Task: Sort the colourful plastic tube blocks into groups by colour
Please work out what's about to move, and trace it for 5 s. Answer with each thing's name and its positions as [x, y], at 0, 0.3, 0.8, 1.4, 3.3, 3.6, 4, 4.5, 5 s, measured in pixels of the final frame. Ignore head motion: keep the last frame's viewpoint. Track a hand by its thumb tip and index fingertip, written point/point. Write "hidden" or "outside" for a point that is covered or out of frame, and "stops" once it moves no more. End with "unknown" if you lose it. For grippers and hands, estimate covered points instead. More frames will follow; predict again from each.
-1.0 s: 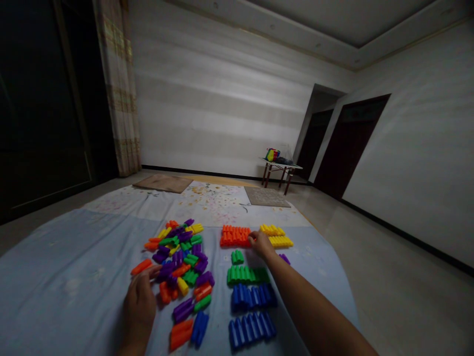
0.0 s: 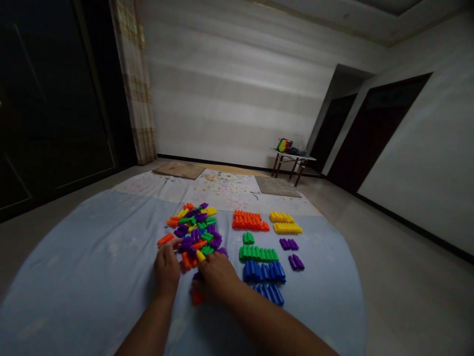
purple tube block: [198, 278] [199, 278] [289, 236] [295, 242] [299, 243] stops
small purple tube block: [219, 251] [219, 251] [219, 251] [219, 251] [309, 246] stops
right hand: [193, 287]/[198, 269] [194, 290]/[195, 268] [289, 243]/[284, 230] [305, 249]/[294, 236] [314, 241]/[307, 238] [312, 244]/[310, 239] [309, 243]/[304, 238] [308, 236]/[304, 232] [220, 293]/[211, 276]

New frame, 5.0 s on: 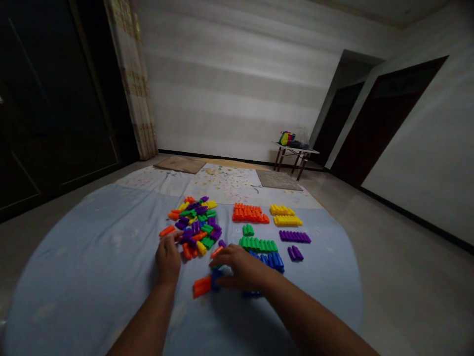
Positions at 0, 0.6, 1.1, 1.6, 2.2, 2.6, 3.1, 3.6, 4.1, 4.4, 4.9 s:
orange tube block: [201, 287] [201, 269] [195, 274] [219, 237] [248, 204] stops
small orange tube block: [216, 252] [216, 252] [216, 252] [216, 252] [216, 252] [216, 252] [216, 252] [219, 234] [253, 207] stops
right hand: [218, 282]/[210, 266] [201, 274]/[197, 260] [185, 291]/[194, 266] [221, 248]/[212, 228] [253, 208]/[246, 199] [252, 208]/[243, 202] [221, 242]/[214, 240] [223, 239]/[218, 229] [252, 208]/[253, 207] [251, 204]/[253, 204] [207, 235]/[206, 228]

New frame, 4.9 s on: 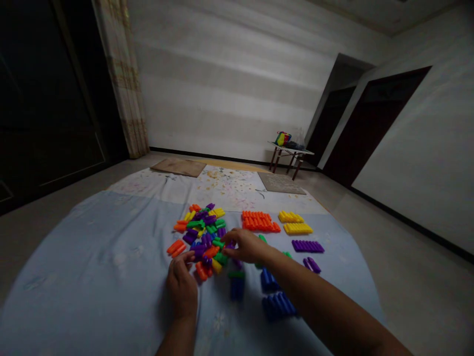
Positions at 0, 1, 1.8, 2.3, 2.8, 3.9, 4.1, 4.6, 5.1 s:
purple tube block: [230, 244] [226, 281] [241, 263] [303, 238] [300, 243] [303, 246] [303, 246] hidden hidden
purple tube block: hidden hidden hidden [228, 245] [228, 245] [229, 248] [228, 254] [297, 237] [300, 243]
left hand: [182, 262]/[192, 255] [180, 255]/[190, 255] [172, 256]/[183, 250] unknown
right hand: [225, 252]/[221, 243] [223, 296]/[219, 279] [237, 282]/[231, 256] [306, 245]/[296, 233] [306, 248]/[294, 234] [233, 260]/[229, 252] [233, 267]/[228, 256] [302, 242]/[293, 226] [315, 248]/[304, 236]

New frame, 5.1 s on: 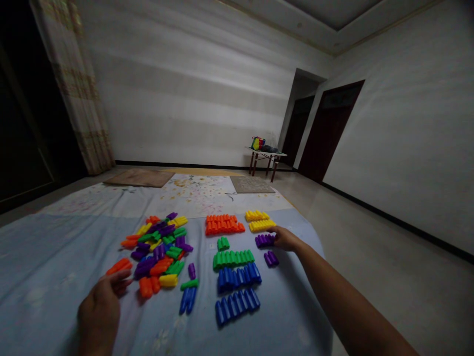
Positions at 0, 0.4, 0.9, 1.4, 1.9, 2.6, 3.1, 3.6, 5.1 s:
orange tube block: [161, 267] [161, 267] [161, 267] [161, 267] [161, 267] [161, 267] [160, 261] hidden [201, 222]
left hand: [111, 276]/[130, 272] [114, 281]/[131, 275] [149, 272]/[152, 268] [157, 271]/[154, 267] [157, 276]/[156, 268] [159, 275]/[154, 272] [154, 273]/[152, 272] unknown
right hand: [276, 242]/[267, 232] [242, 250]/[233, 244] [255, 245]/[249, 242] [257, 241]/[250, 238] [254, 245]/[248, 242] [255, 245]/[249, 242] [256, 244]/[249, 242] [255, 244]/[249, 243] [258, 241]/[251, 241]

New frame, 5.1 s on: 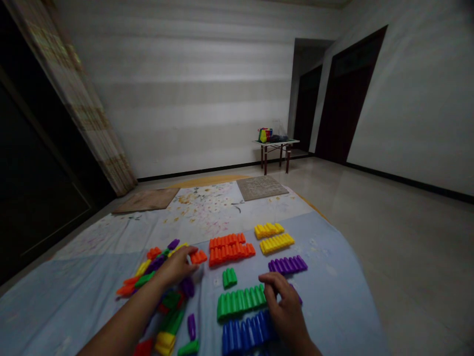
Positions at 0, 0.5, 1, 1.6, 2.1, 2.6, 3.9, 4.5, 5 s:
orange tube block: [199, 257] [235, 234] [241, 235] stops
purple tube block: hidden hidden hidden hidden hidden hidden [143, 323] [139, 322] [157, 290]
left hand: [198, 265]/[198, 251] [234, 239]/[234, 226] [243, 242]/[238, 231] [236, 234]/[231, 227] [244, 235]/[239, 227] [237, 237]/[238, 223] [132, 337]/[144, 316] [139, 325]/[138, 318] [162, 297]/[157, 286]
right hand: [268, 284]/[260, 282] [268, 284]/[259, 283] [268, 284]/[260, 284] [267, 285]/[259, 284] [268, 285]/[259, 284] [266, 285]/[259, 284] [297, 273]/[295, 265] [297, 272]/[295, 265] [314, 263]/[311, 258]

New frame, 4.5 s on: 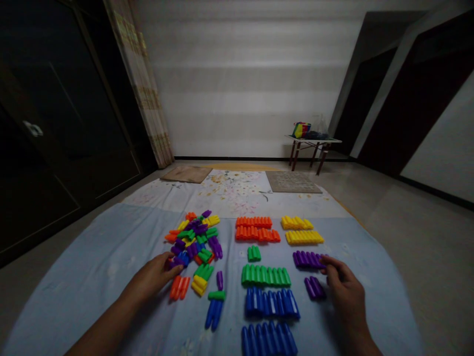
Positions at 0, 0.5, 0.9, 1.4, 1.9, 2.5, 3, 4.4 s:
purple tube block: [181, 260] [196, 242] [276, 248] [303, 279] [312, 281] stops
left hand: [184, 261]/[182, 257] [202, 246]/[197, 238] [283, 255]/[278, 240] [307, 289]/[307, 266] [318, 293]/[314, 266] [202, 260]/[200, 255] [212, 253]/[212, 248] [228, 252]/[222, 242]
right hand: [329, 266]/[326, 260] [351, 264]/[346, 259] [360, 265]/[355, 258] [366, 265]/[363, 260] [367, 267]/[363, 261] [359, 271]/[358, 263] [358, 274]/[355, 264] [357, 264]/[351, 257]

